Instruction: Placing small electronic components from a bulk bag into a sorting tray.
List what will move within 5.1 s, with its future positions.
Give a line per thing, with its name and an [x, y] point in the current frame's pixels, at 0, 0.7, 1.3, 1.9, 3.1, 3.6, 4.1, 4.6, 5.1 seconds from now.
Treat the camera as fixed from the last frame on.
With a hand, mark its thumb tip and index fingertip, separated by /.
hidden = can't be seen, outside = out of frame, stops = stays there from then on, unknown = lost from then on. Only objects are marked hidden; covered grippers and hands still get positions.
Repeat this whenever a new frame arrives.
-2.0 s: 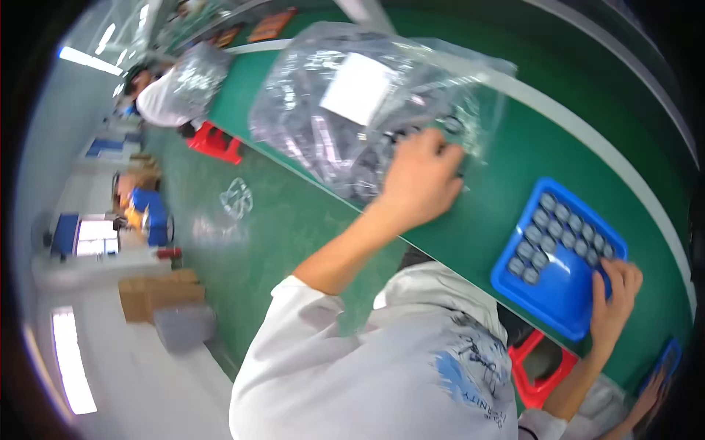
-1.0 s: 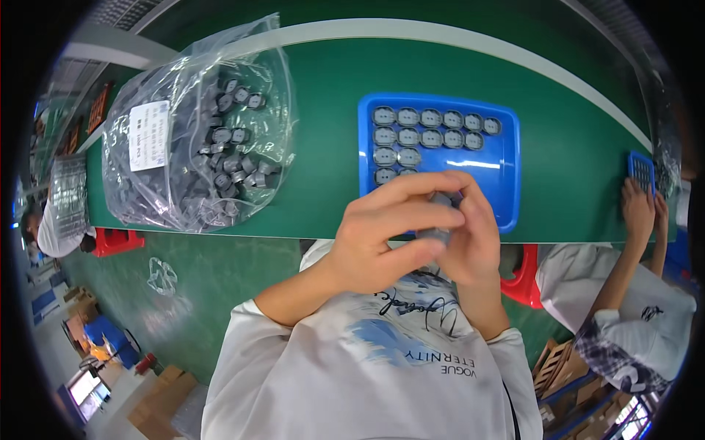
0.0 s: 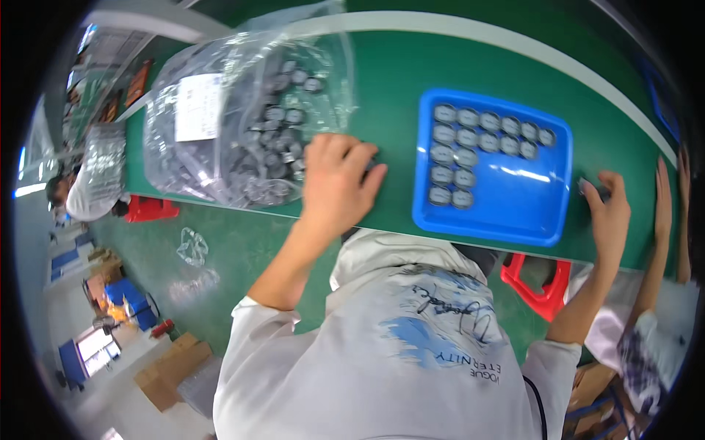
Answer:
small grey oval component: [587, 187] [592, 181] [596, 200] [591, 198] [558, 168] [557, 166] [546, 160] stops
small grey oval component: [370, 165] [389, 150] [392, 146] [372, 151] hidden [400, 159] [363, 157] [450, 168] [485, 163]
small grey oval component: [604, 192] [602, 194] [597, 205] [591, 218] hidden hidden [564, 204] [562, 202] [562, 198]
left hand: [375, 172]/[375, 151] [391, 169]/[396, 154] [386, 170]/[392, 157] [363, 163]/[368, 151] [396, 169]/[399, 151] [400, 175]/[397, 157] [359, 171]/[362, 156] [436, 184]/[446, 176] [477, 175]/[484, 171]
right hand: [589, 185]/[597, 180] [594, 188]/[598, 190] [597, 208]/[601, 206] [590, 212]/[596, 203] [568, 183]/[567, 172] [555, 180]/[563, 182] [568, 180]/[571, 169] [575, 207]/[578, 192] [565, 217]/[568, 206]

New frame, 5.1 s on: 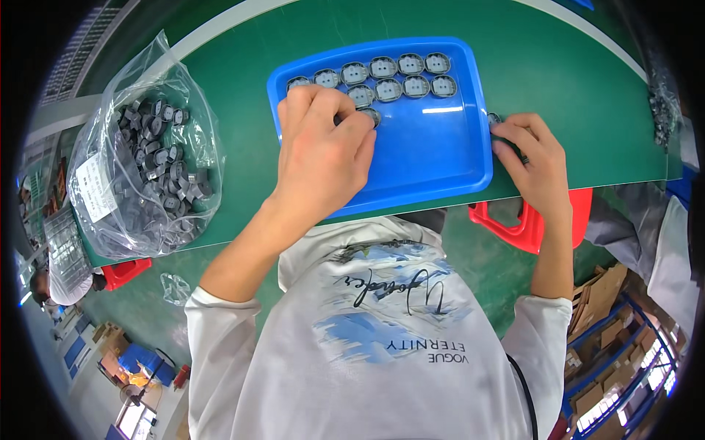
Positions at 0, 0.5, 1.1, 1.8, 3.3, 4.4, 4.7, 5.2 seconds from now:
small grey oval component: [495, 121] [401, 120] [393, 112] stops
small grey oval component: hidden hidden [208, 172] [262, 148] [425, 109] [417, 108] stops
left hand: [363, 135]/[367, 128] [354, 141]/[357, 124] [211, 183]/[206, 165] [273, 165]/[264, 146] [413, 126]/[422, 116] [154, 147]/[144, 136] [358, 164]/[337, 130] [258, 152]/[235, 137]
right hand: [499, 143]/[498, 129] [417, 133]/[413, 127] [417, 119]/[414, 112] [515, 118]/[508, 82] [458, 122]/[452, 112] [558, 140]/[549, 122] [374, 154]/[334, 110] [532, 141]/[520, 96]

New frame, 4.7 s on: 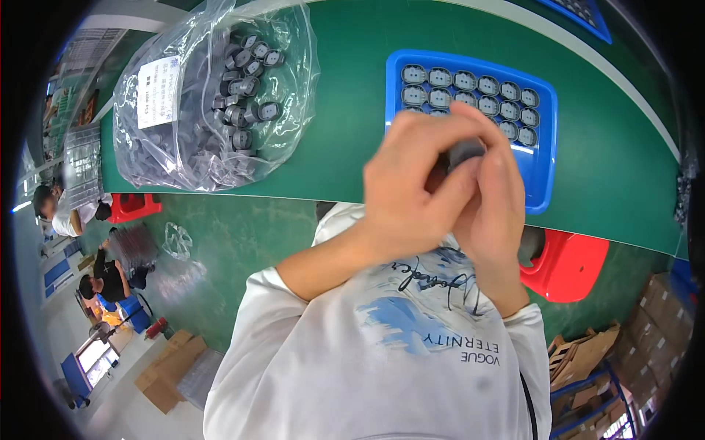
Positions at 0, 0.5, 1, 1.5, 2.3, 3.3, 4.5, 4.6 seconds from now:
small grey oval component: hidden [343, 107] [342, 117] [341, 124] [463, 149] [460, 146] hidden hidden
small grey oval component: hidden [580, 166] [576, 169] [565, 165] [493, 158] [487, 149] stops
left hand: [467, 157]/[464, 122] [359, 117]/[345, 94] [354, 147]/[351, 138] [334, 152]/[341, 121] [457, 166]/[467, 161] [454, 163]/[459, 151] [475, 157]/[492, 127] [474, 157]/[491, 126]
right hand: [497, 152]/[457, 105] [586, 185]/[586, 147] [584, 173]/[592, 163] [564, 182]/[568, 171] [496, 173]/[495, 168] [485, 129]/[488, 127] [586, 163]/[589, 150] [582, 165]/[585, 152]

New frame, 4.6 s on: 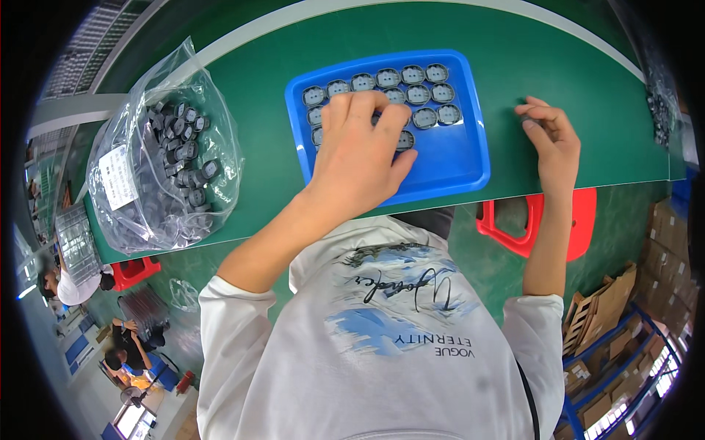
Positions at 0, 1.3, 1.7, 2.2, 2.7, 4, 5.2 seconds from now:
small grey oval component: [527, 118] [433, 144] [430, 139] stops
small grey oval component: hidden hidden hidden hidden hidden [280, 152] [270, 137]
small grey oval component: hidden hidden hidden hidden hidden [487, 140] [525, 118]
left hand: [402, 153]/[405, 117] [358, 141]/[349, 107] [206, 176]/[195, 165] [222, 175]/[206, 155] [214, 158]/[202, 138] [305, 163]/[294, 134] [292, 147]/[280, 138]
right hand: [530, 121]/[529, 106] [441, 162]/[439, 154] [444, 155]/[441, 144] [459, 152]/[461, 139] [480, 158]/[479, 147] [497, 143]/[477, 111] [531, 129]/[530, 119]

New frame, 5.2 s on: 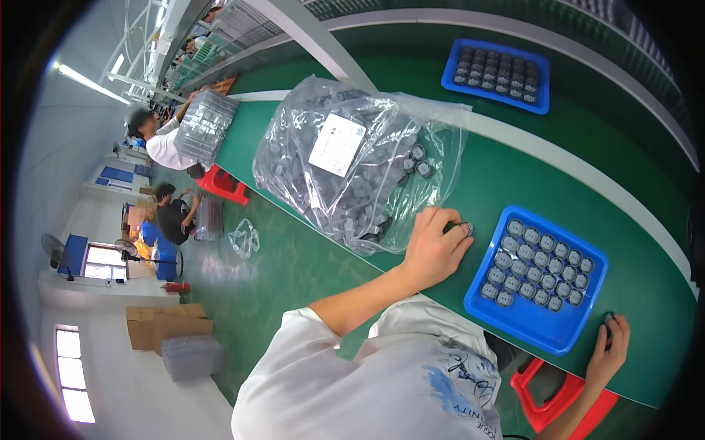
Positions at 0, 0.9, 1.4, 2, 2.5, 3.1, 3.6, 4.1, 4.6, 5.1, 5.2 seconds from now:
small grey oval component: [467, 229] [463, 234] [504, 287] [524, 307] stops
small grey oval component: [609, 319] [605, 319] [582, 326] [566, 312] stops
small grey oval component: hidden hidden hidden hidden hidden hidden [614, 324] [614, 336] [613, 338] [549, 322] [545, 320]
small grey oval component: hidden hidden hidden hidden hidden hidden hidden [464, 248] [459, 246] [534, 317] [535, 314]
left hand: [467, 242]/[467, 231] [440, 235]/[452, 221] [478, 274]/[485, 270] [503, 306]/[509, 301] [504, 305]/[507, 301] [476, 251]/[482, 235] [395, 180]/[395, 163] [457, 249]/[461, 233] [454, 252]/[457, 245] [522, 321]/[530, 321] [521, 318]/[529, 315]
right hand: [607, 329]/[612, 321] [596, 325]/[600, 318] [576, 328]/[581, 323] [560, 317]/[563, 317] [614, 322]/[621, 306] [607, 314]/[618, 311] [607, 328]/[622, 317] [610, 341]/[620, 331] [610, 346]/[615, 337] [540, 336]/[547, 328] [541, 334]/[545, 325]

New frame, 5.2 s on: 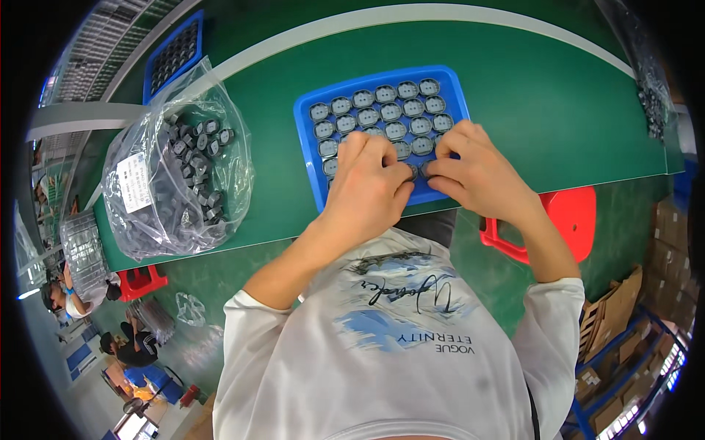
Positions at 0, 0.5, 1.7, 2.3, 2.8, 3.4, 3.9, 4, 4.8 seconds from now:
small grey oval component: hidden hidden hidden hidden [218, 137] [517, 147] [509, 138] [495, 147] [451, 162]
left hand: [403, 186]/[408, 177] [397, 186]/[404, 177] [362, 195]/[372, 151] [210, 164]/[198, 151] [228, 147]/[221, 138] [324, 181]/[306, 160] [328, 179]/[307, 149] [327, 178]/[306, 150] [346, 193]/[308, 138]
right hand: [440, 185]/[437, 174] [443, 182]/[438, 171] [479, 145]/[483, 135] [516, 139]/[514, 133] [509, 140]/[509, 130] [523, 148]/[525, 136] [516, 154]/[517, 145] [505, 161]/[504, 150] [464, 174]/[457, 160]

